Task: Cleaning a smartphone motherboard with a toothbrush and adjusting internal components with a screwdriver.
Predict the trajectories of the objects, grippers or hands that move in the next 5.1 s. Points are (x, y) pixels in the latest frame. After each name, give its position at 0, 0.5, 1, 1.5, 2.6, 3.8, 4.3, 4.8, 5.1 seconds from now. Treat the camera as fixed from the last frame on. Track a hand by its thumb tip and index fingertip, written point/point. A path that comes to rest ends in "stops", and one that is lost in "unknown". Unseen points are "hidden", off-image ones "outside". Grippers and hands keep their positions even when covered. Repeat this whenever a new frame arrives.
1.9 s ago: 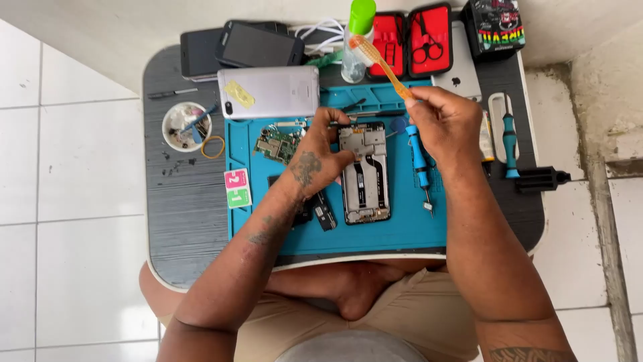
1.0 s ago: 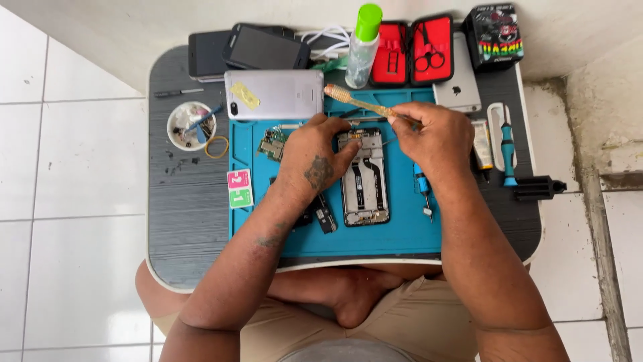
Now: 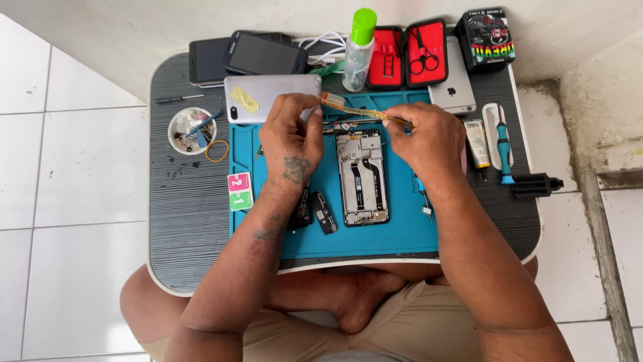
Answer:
orange toothbrush: (370, 114) (368, 111) (368, 114) (361, 121) (363, 123) (372, 129) (373, 126) (378, 120) (389, 98)
clear bottle with green cap: (358, 52) (358, 52) (358, 52) (358, 52) (348, 63) (317, 104) (323, 105) (310, 102) (303, 97)
left hand: (312, 110)/(319, 106) (316, 110)/(321, 105) (327, 117)/(329, 109) (328, 115)/(329, 108) (352, 82)/(347, 37) (328, 110)/(319, 73) (336, 114)/(326, 76) (326, 110)/(313, 70) (318, 104)/(303, 63)
right hand: (392, 119)/(388, 112) (391, 119)/(386, 112) (388, 120)/(381, 109) (391, 115)/(384, 102) (355, 67)/(362, 12) (391, 133)/(378, 125) (380, 132)/(375, 123) (387, 124)/(380, 117) (394, 108)/(392, 94)

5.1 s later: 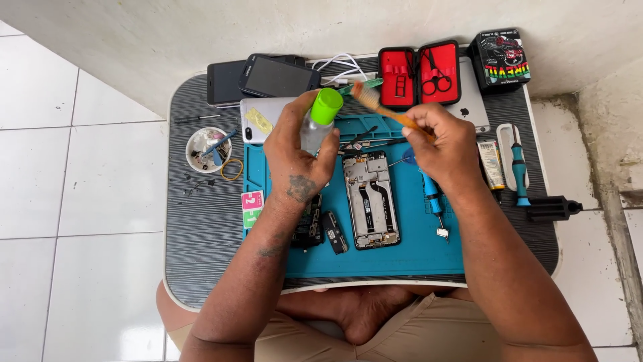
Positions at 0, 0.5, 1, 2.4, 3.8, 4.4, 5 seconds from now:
orange toothbrush: (402, 120) (389, 141) (392, 155) (397, 152) (414, 133) stops
clear bottle with green cap: (316, 123) (331, 131) (334, 138) (339, 134) (366, 72) (369, 75) (340, 141)
left hand: (332, 129)/(317, 92) (340, 134)/(346, 94) (342, 148)/(347, 110) (345, 142)/(351, 104) (381, 73)/(367, 44) (382, 87)/(366, 45) (355, 163)/(355, 141)
right hand: (407, 130)/(405, 117) (406, 151)/(384, 119) (400, 162)/(380, 130) (401, 160)/(388, 128) (413, 133)/(407, 101) (412, 132)/(408, 99) (413, 140)/(408, 102)

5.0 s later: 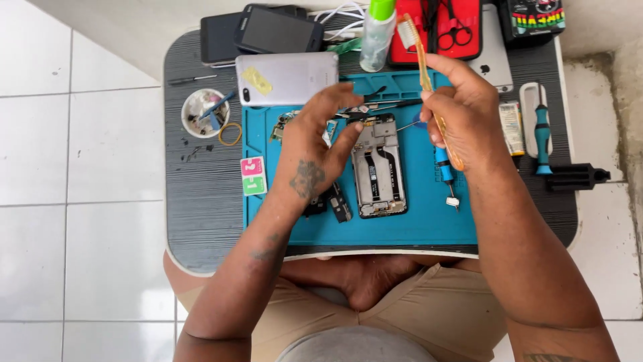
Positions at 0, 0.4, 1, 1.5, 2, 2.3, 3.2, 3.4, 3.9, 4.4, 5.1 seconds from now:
orange toothbrush: (429, 93) (416, 122) (417, 120) (383, 159) (384, 159) (383, 156) (388, 157) (388, 157) (423, 108) (428, 94) (405, 52)
small green circuit board: hidden (309, 172) (309, 172) (309, 172) (309, 172) (311, 170) (311, 186) (285, 185) (376, 58) (390, 37) (341, 3)
left hand: (358, 124)/(359, 99) (326, 183)/(317, 170) (306, 182)/(309, 176) (299, 185)/(305, 175) (300, 187)/(300, 179) (303, 182)/(304, 176) (295, 195)/(301, 194) (270, 187)/(279, 182) (365, 75)/(370, 57) (385, 53)/(387, 49) outside
right hand: (424, 99)/(421, 55) (414, 132)/(409, 101) (416, 130)/(412, 102) (390, 173)/(373, 150) (390, 172)/(372, 149) (392, 170)/(373, 147) (394, 168)/(375, 146) (393, 169)/(373, 144) (417, 126)/(424, 92) (424, 107)/(427, 79) (408, 69)/(399, 36)

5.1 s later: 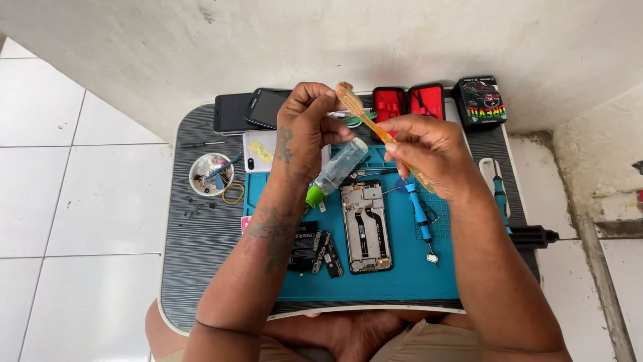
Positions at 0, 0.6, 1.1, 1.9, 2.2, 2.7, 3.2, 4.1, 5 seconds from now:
orange toothbrush: (387, 138) (401, 139) (397, 137) (386, 151) (384, 152) (386, 149) (401, 136) (400, 143) (399, 166)
small green circuit board: (340, 104) (358, 111) (362, 116) (357, 102) (359, 100) (360, 102) (364, 106) (359, 113) (346, 129)
left hand: (330, 94)/(333, 97) (354, 107)/(363, 91) (351, 105)/(365, 99) (312, 102)/(356, 86) (310, 104)/(354, 87) (317, 103)/(357, 88) (327, 103)/(357, 92) (326, 102)/(358, 93) (333, 117)/(349, 109)
right hand: (390, 150)/(383, 126) (403, 151)/(400, 128) (397, 148)/(396, 126) (390, 164)/(384, 143) (388, 163)/(382, 142) (390, 161)/(384, 141) (403, 146)/(401, 125) (400, 153)/(398, 133) (410, 176)/(394, 161)

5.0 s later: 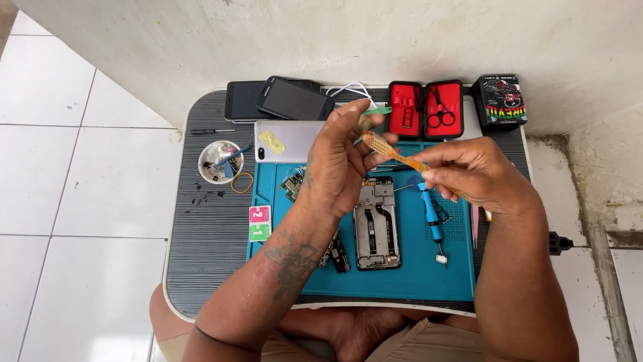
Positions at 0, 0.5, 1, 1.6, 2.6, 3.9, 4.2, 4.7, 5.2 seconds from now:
orange toothbrush: (416, 165) (394, 171) (391, 171) (388, 173) (387, 172) (387, 168) (387, 167) (378, 178) (381, 172)
small green circuit board: (364, 125) (340, 156) (349, 159) (354, 163) (354, 169) (345, 161) (346, 161) (339, 150) (340, 163)
left hand: (352, 111)/(367, 104) (307, 119)/(346, 114) (309, 123)/(350, 121) (317, 125)/(357, 119) (321, 122)/(349, 114) (305, 119)/(346, 112) (304, 119)/(345, 111) (302, 117)/(342, 110) (299, 116)/(341, 108)
right hand: (427, 176)/(410, 160) (410, 179)/(398, 163) (405, 179)/(393, 163) (400, 179)/(388, 166) (401, 181)/(389, 167) (399, 174)/(386, 162) (401, 173)/(388, 160) (390, 186)/(376, 172) (397, 181)/(383, 166)

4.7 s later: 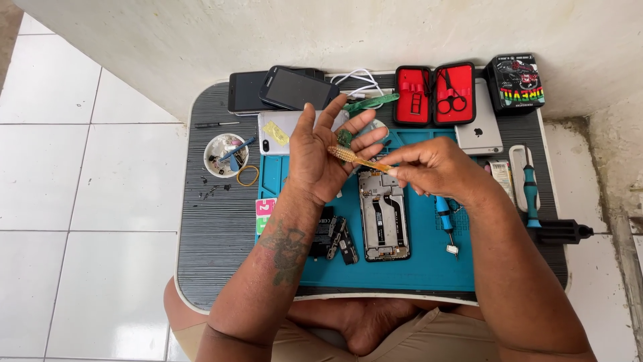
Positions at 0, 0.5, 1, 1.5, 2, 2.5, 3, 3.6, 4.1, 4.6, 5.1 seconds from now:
orange toothbrush: (385, 168) (388, 161) (386, 164) (383, 177) (414, 147) (422, 143) (435, 153) (446, 159) (428, 109) stops
small green circuit board: (345, 140) (345, 153) (345, 154) (345, 145) (342, 147) (361, 158) (367, 162) (371, 165) (382, 173) stops
left hand: (305, 107)/(347, 98) (302, 106)/(346, 95) (300, 105)/(345, 94) (296, 104)/(343, 92) (317, 106)/(333, 90) (343, 112)/(362, 97) (353, 118)/(375, 104) (357, 119)/(380, 104) (354, 116)/(384, 105) (348, 113)/(367, 106) (350, 114)/(370, 106)
right hand: (397, 175)/(383, 161) (404, 170)/(389, 154) (399, 170)/(383, 156) (395, 182)/(379, 173) (411, 151)/(400, 129) (421, 148)/(416, 109) (432, 156)/(423, 146) (436, 137)/(434, 152) (451, 119)/(451, 110) (391, 179)/(381, 156) (390, 179)/(383, 162)

